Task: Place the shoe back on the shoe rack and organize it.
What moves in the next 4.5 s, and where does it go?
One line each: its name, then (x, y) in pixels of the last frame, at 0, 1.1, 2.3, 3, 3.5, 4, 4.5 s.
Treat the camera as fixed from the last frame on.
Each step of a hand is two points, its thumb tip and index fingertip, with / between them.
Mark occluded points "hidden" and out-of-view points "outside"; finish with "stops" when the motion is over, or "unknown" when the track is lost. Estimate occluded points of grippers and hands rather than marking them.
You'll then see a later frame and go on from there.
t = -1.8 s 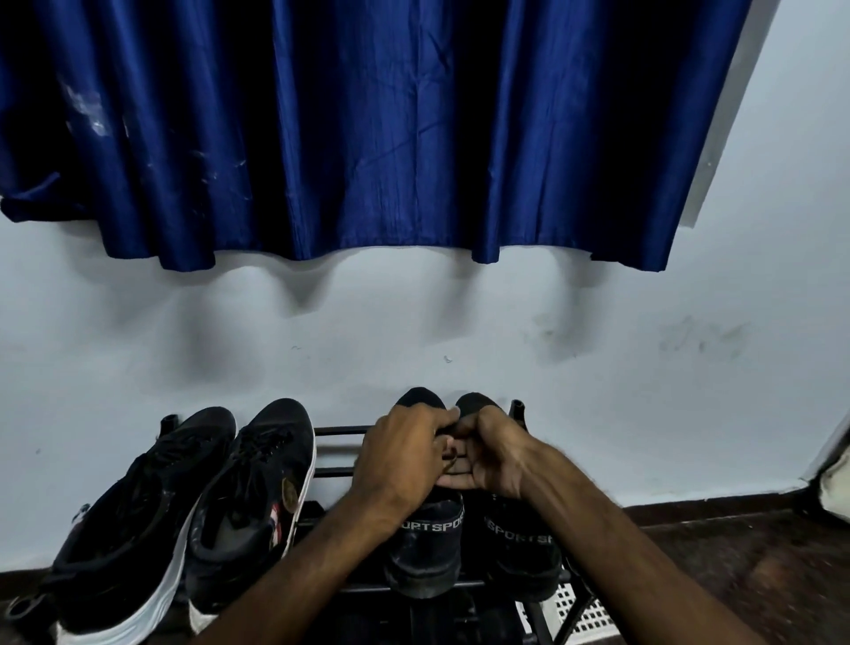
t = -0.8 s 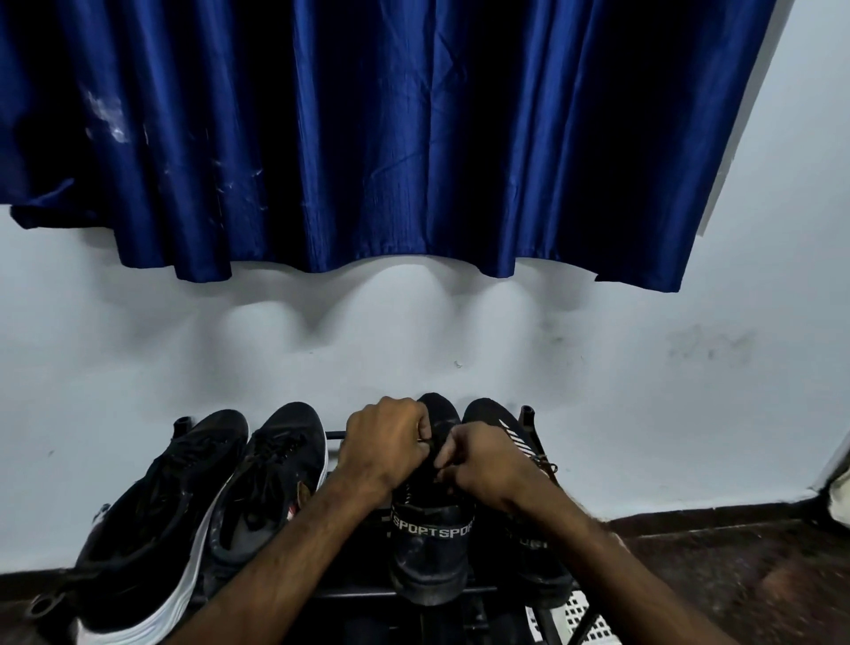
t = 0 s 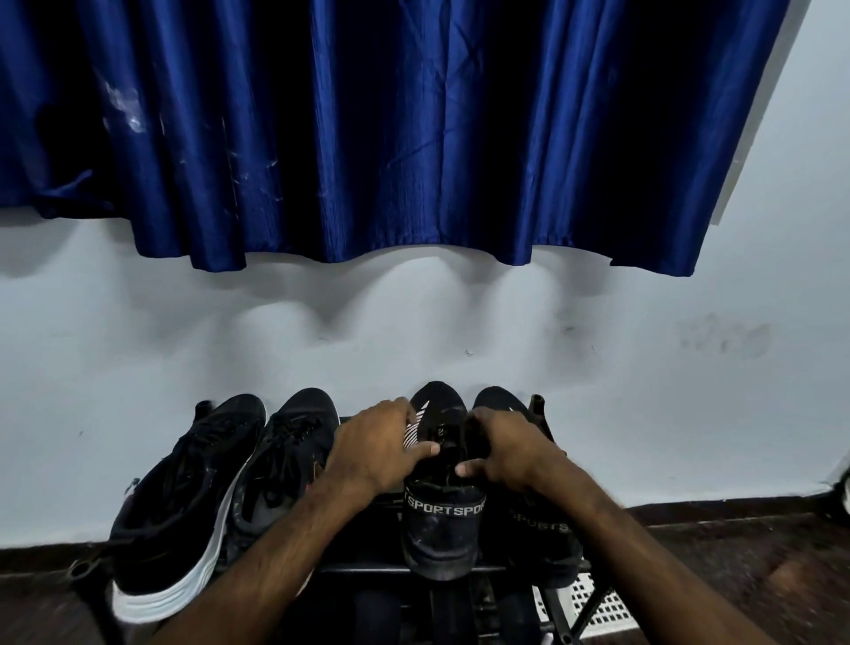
black sport shoe with white stripes: (442, 481) (425, 487) (425, 487) (425, 487) (430, 489) (424, 482) (394, 489)
black sport shoe with white stripes: (531, 499) (532, 490) (536, 492) (534, 495) (524, 482) (490, 484) (468, 483)
left hand: (440, 443)/(415, 419) (486, 430)/(500, 413) (526, 439)/(520, 436) (528, 441)/(520, 436) (474, 437)/(453, 416) (426, 528)/(424, 496) (388, 518)/(398, 497)
right hand: (456, 469)/(459, 422) (525, 478)/(518, 448) (543, 493)/(524, 484) (542, 496)/(529, 499) (529, 501)/(531, 450) (523, 489)/(504, 471) (495, 490)/(475, 462)

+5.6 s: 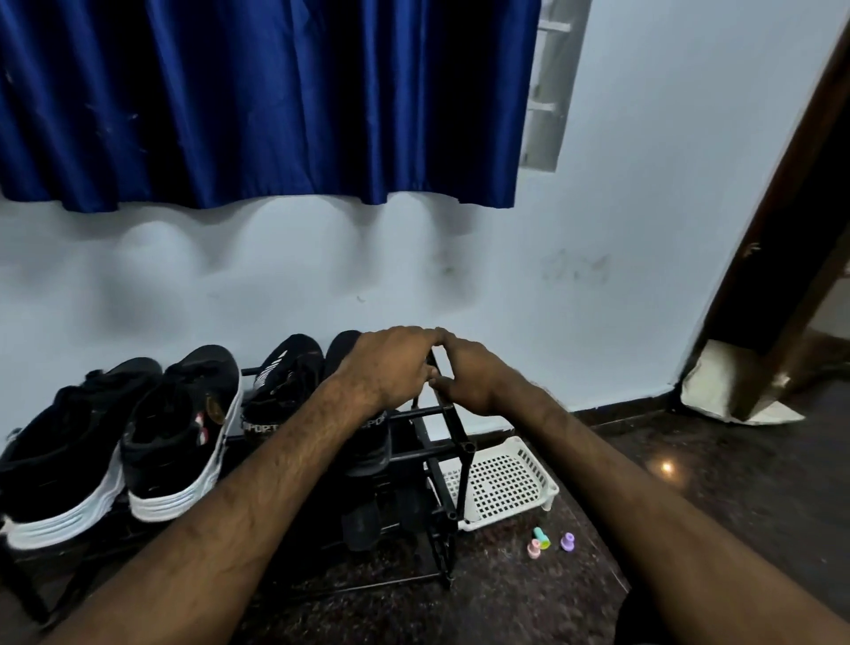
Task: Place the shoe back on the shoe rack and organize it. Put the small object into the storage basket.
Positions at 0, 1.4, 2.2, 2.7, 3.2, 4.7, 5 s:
white plastic basket: (497, 484) (493, 483) (545, 569) (550, 580) stops
small pink toy: (534, 548) (541, 539) (577, 571) (582, 587) (588, 604) stops
small teal and green toy: (542, 537) (548, 531) (581, 583) (603, 619) stops
small white cloth: hidden (473, 497) (473, 497) (507, 590) (526, 541) (518, 609) (516, 617)
left hand: (436, 361)/(450, 328) (516, 524)/(516, 493) (559, 640)/(564, 605) outside/(562, 641) (542, 614)/(551, 606) (503, 582)/(510, 587) (498, 596)/(505, 595)
right hand: (432, 375)/(434, 333) (539, 540)/(546, 509) (574, 571)/(576, 567) (514, 586)/(511, 555) (534, 531)/(534, 528) (521, 594)/(521, 599) (536, 591)/(535, 594)

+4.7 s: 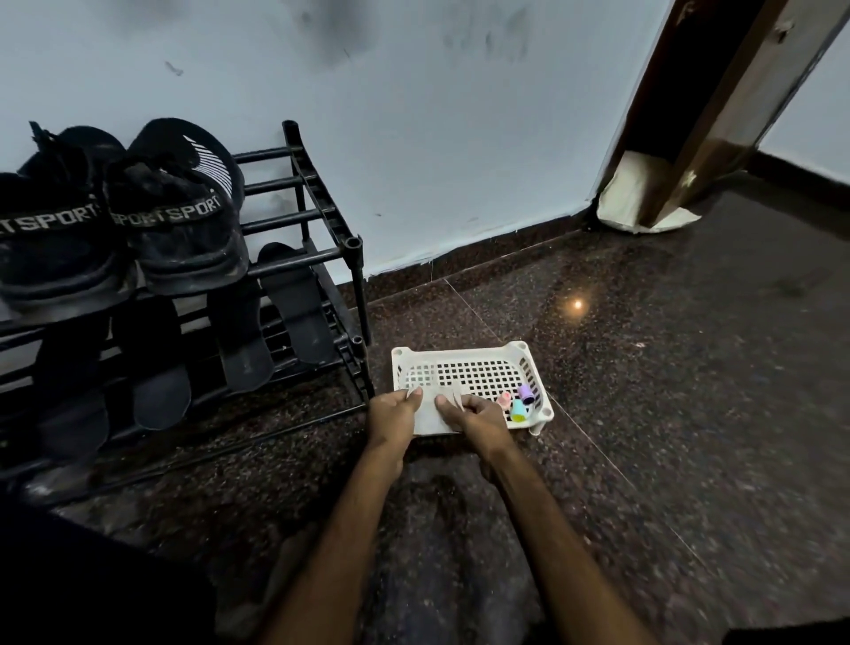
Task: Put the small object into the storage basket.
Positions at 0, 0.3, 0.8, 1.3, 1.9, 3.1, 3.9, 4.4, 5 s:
white plastic basket: (469, 386) (469, 386) (469, 386) (469, 386) (469, 386) (461, 399) (459, 428) stops
small pink toy: (503, 399) (503, 399) (503, 399) (503, 399) (503, 399) (494, 409) (471, 455) (447, 408) (434, 395)
small teal and green toy: (518, 410) (518, 410) (518, 410) (518, 410) (518, 410) hidden (483, 460) (458, 411) (443, 399)
small white cloth: (433, 412) (431, 419) (409, 409) (428, 416) (412, 376) (405, 402) stops
left hand: (417, 393)/(426, 396) (414, 406)/(421, 405) (405, 386)/(431, 396) (426, 407)/(428, 407) (414, 411)/(410, 383) (407, 437)/(384, 413) (412, 442)/(404, 440) (404, 439)/(401, 436) (405, 435)/(400, 430)
right hand: (436, 399)/(437, 405) (451, 394)/(451, 397) (408, 421)/(409, 397) (436, 418)/(442, 400) (423, 376)/(416, 370) (499, 415)/(503, 407) (470, 463)/(468, 453) (444, 417)/(449, 401) (431, 399)/(442, 388)

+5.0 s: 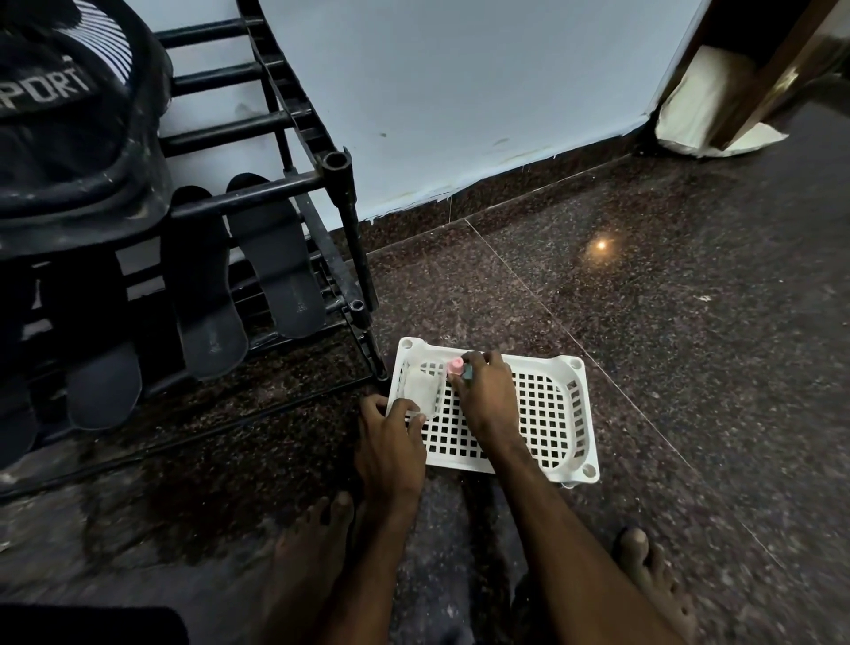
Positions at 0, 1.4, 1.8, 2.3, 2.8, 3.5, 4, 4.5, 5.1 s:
small pink toy: (456, 367) (456, 373) (456, 392) (456, 392) (457, 392) (463, 376) stops
small teal and green toy: (467, 371) hidden (503, 421) hidden hidden hidden (506, 417) (497, 385) (479, 374)
small purple toy: hidden hidden (497, 359) (473, 361) stops
right hand: (453, 371)/(465, 357) (452, 377)/(461, 365) (492, 363)/(485, 354) (469, 367)/(467, 349) (454, 396)/(465, 378) (462, 387)/(490, 363) (494, 425)/(512, 406) (491, 391)/(501, 374) (477, 389)/(495, 365)

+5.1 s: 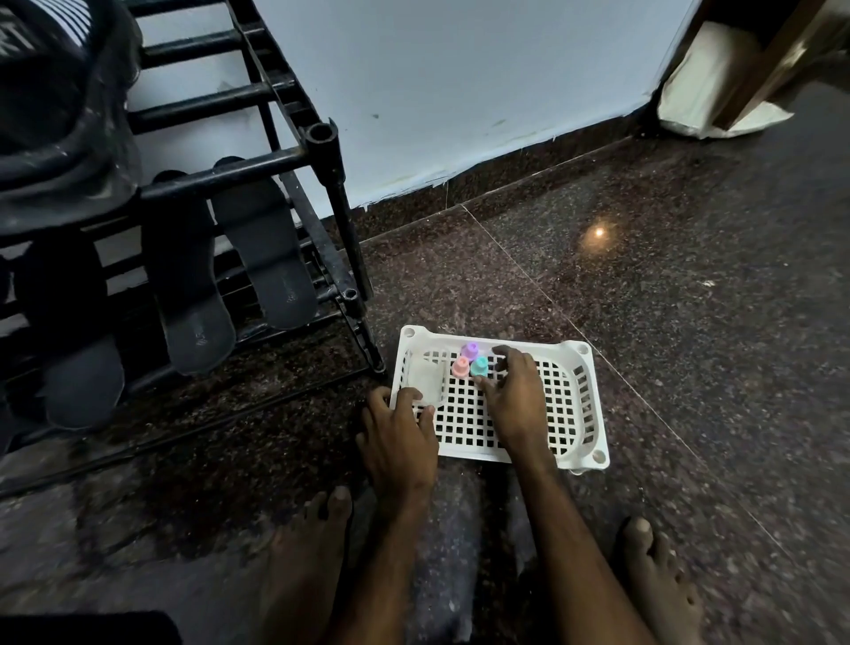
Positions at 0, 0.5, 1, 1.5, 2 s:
white plastic basket: (499, 398) (498, 400) (493, 349) (442, 269) (412, 245)
left hand: (430, 413)/(418, 396) (454, 475)/(449, 453) (462, 424)/(460, 415) (439, 344)/(429, 331) (416, 324)/(395, 286)
right hand: (477, 380)/(495, 354) (483, 480)/(491, 465) (506, 408)/(512, 403) (468, 308)/(470, 302) (435, 305)/(440, 270)

